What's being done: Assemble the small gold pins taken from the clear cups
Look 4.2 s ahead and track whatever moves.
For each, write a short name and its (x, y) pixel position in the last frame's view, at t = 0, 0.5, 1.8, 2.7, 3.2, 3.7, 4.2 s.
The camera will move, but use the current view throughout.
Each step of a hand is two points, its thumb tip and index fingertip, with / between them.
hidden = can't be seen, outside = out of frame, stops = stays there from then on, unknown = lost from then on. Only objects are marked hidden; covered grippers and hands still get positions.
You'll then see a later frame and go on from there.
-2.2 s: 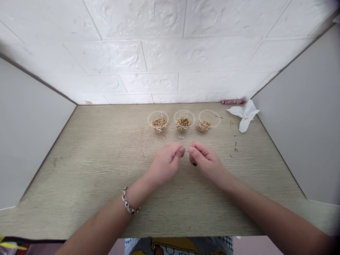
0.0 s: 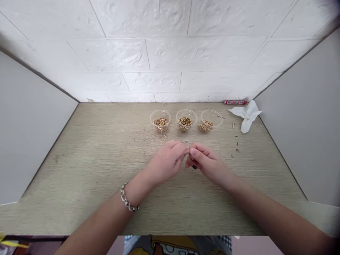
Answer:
left hand: (187, 151)/(184, 161) (183, 153)/(185, 158) (191, 148)/(187, 162) (190, 152)/(191, 152) (186, 154)/(190, 145) (187, 151)/(187, 156) (188, 147)/(185, 162)
right hand: (190, 149)/(192, 161) (189, 148)/(194, 158) (195, 154)/(194, 158) (193, 149)/(193, 153) (190, 155)/(187, 157) (197, 147)/(200, 160) (190, 152)/(192, 162)

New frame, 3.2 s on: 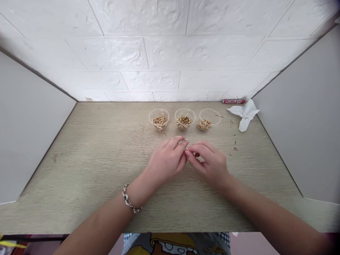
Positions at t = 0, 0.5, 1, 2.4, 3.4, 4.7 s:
left hand: (184, 152)/(188, 143) (185, 149)/(185, 155) (186, 145)/(183, 160) stops
right hand: (189, 154)/(185, 156) (195, 145)/(198, 158) (188, 150)/(190, 160) (189, 149)/(187, 151) (188, 147)/(185, 148) (188, 146)/(186, 149)

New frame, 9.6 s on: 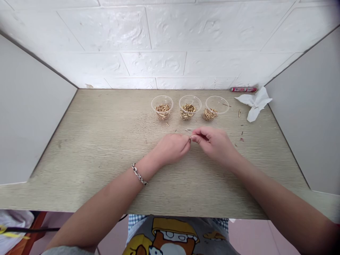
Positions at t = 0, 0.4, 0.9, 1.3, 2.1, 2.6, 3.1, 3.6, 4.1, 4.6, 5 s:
small gold pin: (190, 137) (190, 138) (190, 137) (190, 137) (190, 141) (180, 135) (181, 135) hidden hidden hidden hidden
left hand: (190, 141)/(184, 146) (190, 141)/(185, 146) (189, 141)/(185, 146) (189, 141)/(185, 146) (189, 144)/(183, 147) (181, 137)/(174, 143) (181, 137)/(175, 141) (185, 142)/(175, 143) stops
right hand: (193, 137)/(193, 141) (193, 136)/(193, 140) (192, 137)/(190, 140) (192, 136)/(189, 138) (191, 139)/(195, 147) (200, 131)/(198, 133) (200, 127)/(196, 118) (199, 130)/(197, 124) (198, 130)/(197, 122) (194, 129)/(195, 118) (196, 130)/(197, 122)

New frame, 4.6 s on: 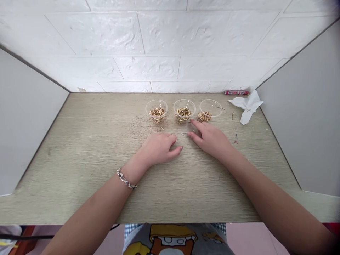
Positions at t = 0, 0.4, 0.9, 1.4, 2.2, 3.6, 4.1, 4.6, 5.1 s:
small gold pin: (192, 127) (193, 129) (194, 131) (192, 133) (191, 132) (192, 133) (193, 129) (192, 135) (184, 139)
left hand: (180, 148)/(170, 148) (181, 148)/(171, 148) (180, 147)/(171, 148) (180, 146)/(171, 148) (179, 146)/(171, 149) (178, 144)/(171, 147) (179, 142)/(171, 146) (179, 134)/(170, 139) (187, 142)/(172, 141)
right hand: (189, 133)/(190, 121) (191, 134)/(193, 125) (197, 134)/(195, 135) (194, 134)/(192, 134) (194, 132)/(190, 133) (194, 132)/(193, 135) (196, 130)/(196, 133) (197, 134)/(198, 138) (187, 143)/(186, 145)

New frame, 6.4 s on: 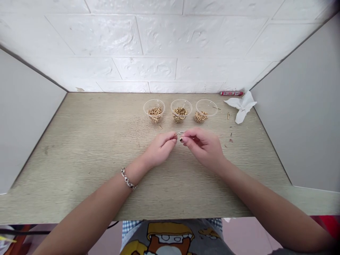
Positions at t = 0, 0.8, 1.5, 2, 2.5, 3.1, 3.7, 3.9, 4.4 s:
small gold pin: (180, 137) (180, 139) (181, 140) (183, 140) (183, 142) stops
left hand: (177, 140)/(171, 147) (174, 144)/(176, 150) (175, 145)/(177, 150) (175, 146)/(175, 150) (176, 146)/(175, 149) (175, 147)/(175, 150) (175, 146)/(175, 149) (175, 146)/(175, 150) (178, 150)/(179, 154)
right hand: (184, 140)/(182, 140) (184, 139)/(183, 141) (184, 139)/(183, 142) (187, 141)/(185, 145) (187, 142)/(187, 148) (187, 143)/(186, 148) (187, 143)/(186, 147) (186, 143)/(186, 148) (190, 143)/(186, 148)

